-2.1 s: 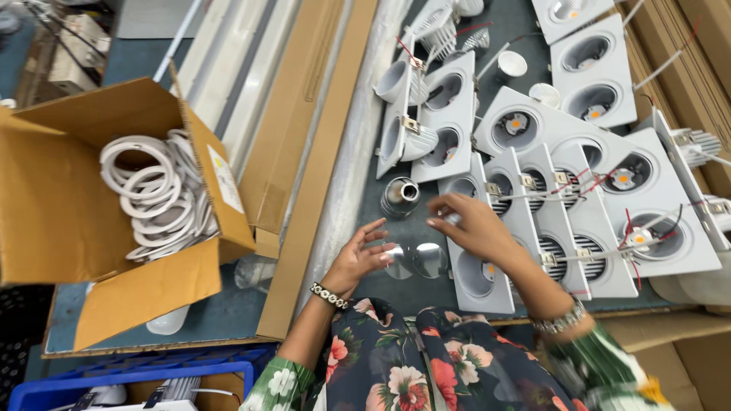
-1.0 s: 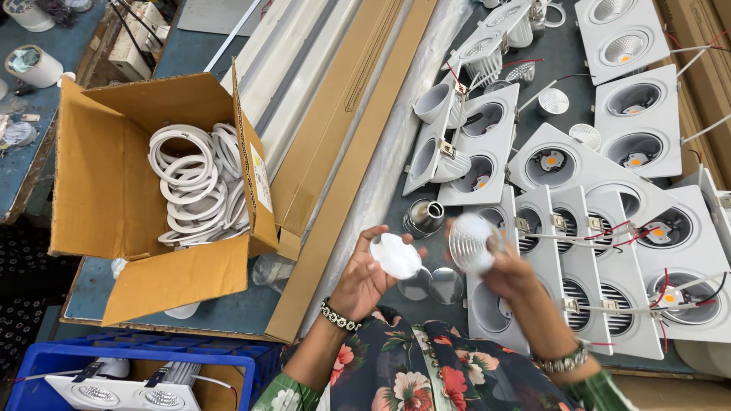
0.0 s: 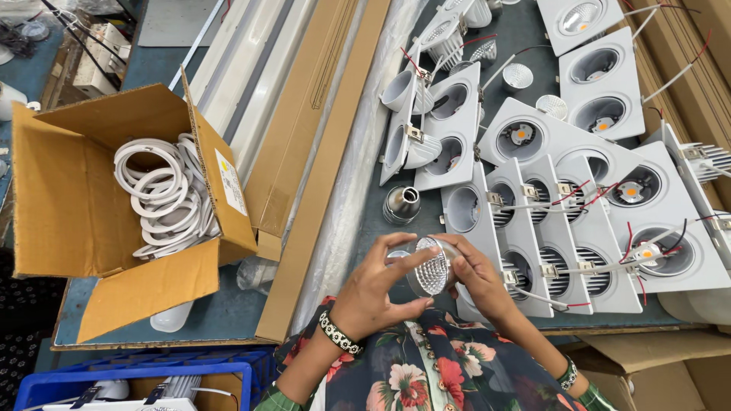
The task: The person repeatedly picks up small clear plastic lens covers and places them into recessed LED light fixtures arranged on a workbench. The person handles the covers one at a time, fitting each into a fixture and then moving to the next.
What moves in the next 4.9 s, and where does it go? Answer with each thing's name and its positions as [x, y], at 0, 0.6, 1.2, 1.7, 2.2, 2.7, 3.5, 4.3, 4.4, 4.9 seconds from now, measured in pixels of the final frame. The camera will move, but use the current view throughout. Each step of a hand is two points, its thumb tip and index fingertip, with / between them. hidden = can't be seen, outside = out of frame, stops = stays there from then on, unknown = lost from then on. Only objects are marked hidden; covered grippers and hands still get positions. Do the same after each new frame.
silver reflector cup: [432, 266] [426, 270] [422, 277] [445, 273] [459, 280] [440, 266] [435, 275] [571, 76] [544, 88] [524, 108]
clear round lens cover: [402, 272] [413, 272] [420, 278] [448, 276] [459, 285] [442, 273] [435, 282] [569, 75] [542, 87] [524, 108]
left hand: [427, 303]/[431, 247] [425, 309]/[436, 261] [421, 311]/[438, 271] [441, 288]/[424, 234] [447, 296]/[443, 243] [437, 276]/[429, 237] [435, 289]/[441, 266] [408, 279]/[419, 258] [415, 267]/[424, 256] [412, 278]/[411, 252]
right hand: [457, 258]/[433, 241] [447, 262]/[427, 247] [435, 281]/[423, 252] [443, 273]/[435, 234] [451, 283]/[451, 261] [455, 273]/[455, 265] [442, 292]/[440, 256] [563, 79]/[580, 70] [535, 89]/[551, 79] [529, 95]/[542, 84]

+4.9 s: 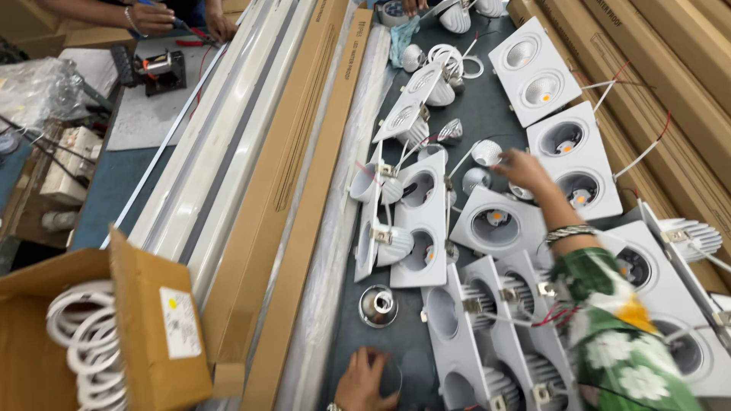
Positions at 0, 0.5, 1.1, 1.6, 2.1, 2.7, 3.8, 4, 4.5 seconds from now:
silver reflector cup: [378, 305] [378, 305] [377, 297] [399, 387] outside outside outside outside outside
clear round lens cover: [386, 378] [360, 365] [327, 387] [341, 401] outside outside outside [405, 407] outside
left hand: [393, 382]/[389, 350] [335, 372]/[352, 335] [297, 392]/[326, 350] outside/[334, 360] outside outside outside outside/[357, 398] outside
right hand: [488, 168]/[500, 155] [424, 333]/[416, 296] [377, 319]/[388, 277] outside/[394, 346] outside/[402, 390] outside/[394, 393] outside/[385, 386] outside/[397, 375] outside

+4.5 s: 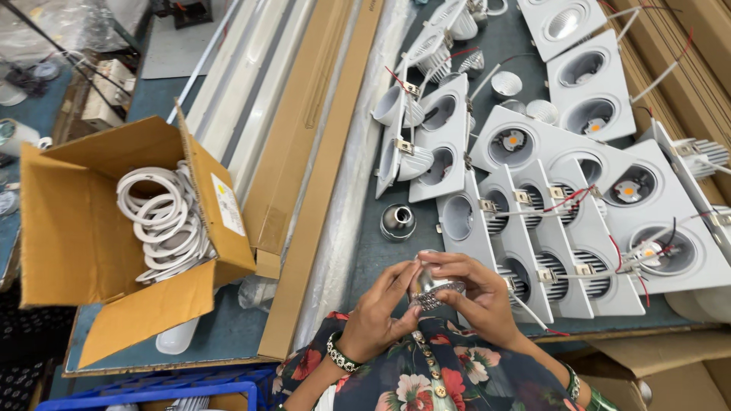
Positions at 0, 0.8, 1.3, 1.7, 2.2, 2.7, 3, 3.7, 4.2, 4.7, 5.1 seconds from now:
silver reflector cup: [437, 287] [423, 278] [424, 283] [425, 276] [577, 92] [532, 86] [517, 97] [526, 84] stops
clear round lens cover: [435, 297] [426, 290] [426, 297] [424, 279] [573, 94] [532, 86] [514, 98] hidden hidden hidden hidden
clear round lens cover: [431, 261] [431, 261] [431, 261] [431, 261] [431, 261] [431, 261] [431, 261] [431, 261] [418, 260] [481, 365] outside
left hand: [419, 308]/[413, 260] [421, 297]/[427, 274] [424, 306]/[425, 286] [406, 281]/[399, 250] [409, 298]/[402, 279] [421, 274]/[428, 263] [425, 285]/[437, 257] [421, 282]/[418, 243] [424, 274]/[421, 264] [462, 361]/[459, 355] outside
right hand: [441, 295]/[436, 270] [441, 304]/[441, 264] [436, 303]/[433, 280] [442, 279]/[434, 246] [579, 94]/[595, 77] [534, 87]/[548, 85] [517, 89]/[533, 85] [591, 224]/[579, 189] [580, 336]/[578, 304] outside outside

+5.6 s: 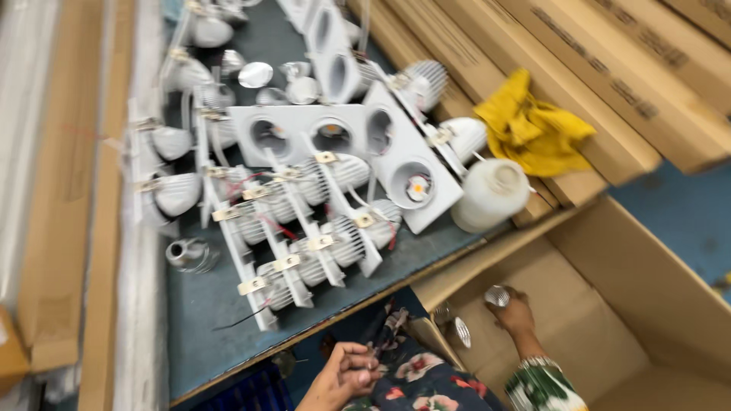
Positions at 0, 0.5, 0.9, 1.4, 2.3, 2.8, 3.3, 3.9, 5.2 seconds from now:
silver reflector cup: [188, 255] [188, 255] [188, 255] [188, 255] [188, 255] [188, 255] [188, 255] [188, 255] [204, 236]
clear round lens cover: [368, 365] [354, 351] [342, 362] [351, 362] [369, 380] outside outside [270, 407] [135, 330]
small faceted reflector cup: [497, 297] [505, 316] [477, 328] [494, 322] [494, 322] [494, 322] hidden hidden hidden
small faceted reflector cup: [459, 332] [459, 332] [459, 332] [455, 307] [477, 355] [491, 385] hidden hidden hidden
left hand: [365, 375]/[366, 359] [348, 353]/[356, 342] [337, 367]/[346, 355] [343, 364]/[352, 353] [369, 379]/[371, 365] outside/[374, 389] outside [261, 410]/[258, 369] [121, 331]/[144, 300]
right hand: [484, 303]/[504, 282] [489, 315]/[505, 306] [468, 335]/[483, 312] [441, 323]/[447, 301] [476, 381]/[491, 367] [501, 370]/[500, 364] [535, 369]/[536, 363] [239, 312]/[235, 278] [199, 250]/[206, 221]

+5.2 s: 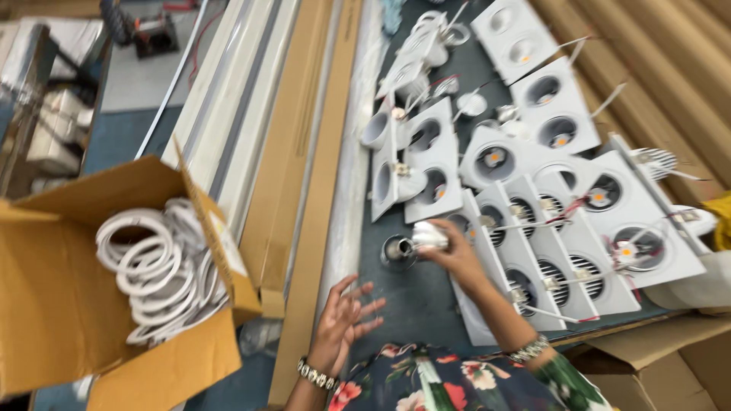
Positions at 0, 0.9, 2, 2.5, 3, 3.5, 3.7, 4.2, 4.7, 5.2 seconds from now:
silver reflector cup: [428, 239] [417, 302] [408, 300] [405, 298] [405, 305] [407, 306] [411, 302] [415, 310] [414, 314] [406, 315]
clear round lens cover: [354, 306] [378, 305] [388, 306] [387, 305] [393, 310] [397, 310] [401, 305] [407, 315] [411, 321] [409, 328]
left hand: [353, 304]/[354, 278] [386, 311]/[375, 277] [396, 327]/[384, 286] [399, 326]/[387, 286] [400, 329]/[392, 289] [412, 339]/[401, 292] [414, 336]/[386, 278] [418, 348]/[398, 290] [417, 340]/[418, 309] [405, 342]/[391, 302]
right hand: [423, 250]/[425, 224] [437, 291]/[416, 282] [413, 315]/[406, 281] [409, 321]/[404, 280] [409, 324]/[402, 285] [415, 325]/[404, 285] [421, 329]/[414, 283] [426, 340]/[421, 293] [413, 326]/[403, 290] [420, 332]/[405, 301]

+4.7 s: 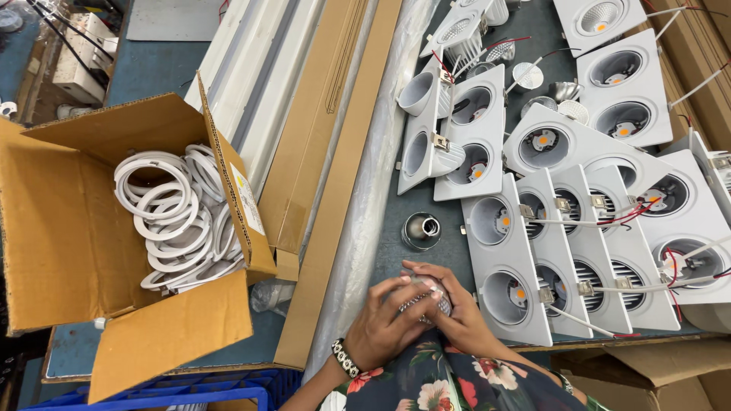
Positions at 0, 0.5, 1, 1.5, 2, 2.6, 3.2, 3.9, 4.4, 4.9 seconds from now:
silver reflector cup: [425, 299] [416, 298] [413, 296] [407, 302] [403, 292] [407, 280] [438, 301] [450, 311] [417, 283] [423, 261]
stack of silver reflector cups: [421, 231] [421, 231] [421, 231] [421, 231] [421, 231] [421, 231] [421, 231] [414, 226] [371, 302] [381, 316]
clear round lens cover: [420, 304] [417, 311] [414, 306] [407, 309] [402, 293] [407, 280] [438, 301] [450, 311] [417, 283] [423, 261]
left hand: [423, 323]/[430, 294] [410, 323]/[401, 280] [406, 315]/[396, 278] [414, 307]/[413, 281] [393, 284]/[396, 267] [380, 276]/[383, 265] [422, 278]/[402, 228] [416, 243]/[416, 202] [358, 294]/[361, 263] [371, 340]/[370, 273]
right hand: [422, 310]/[417, 270] [429, 319]/[417, 283] [429, 306]/[425, 284] [430, 305]/[421, 283] [419, 304]/[418, 268] [425, 303]/[424, 263] [448, 301]/[441, 289] [463, 310]/[455, 300] [425, 280]/[425, 272] [431, 281]/[440, 263]

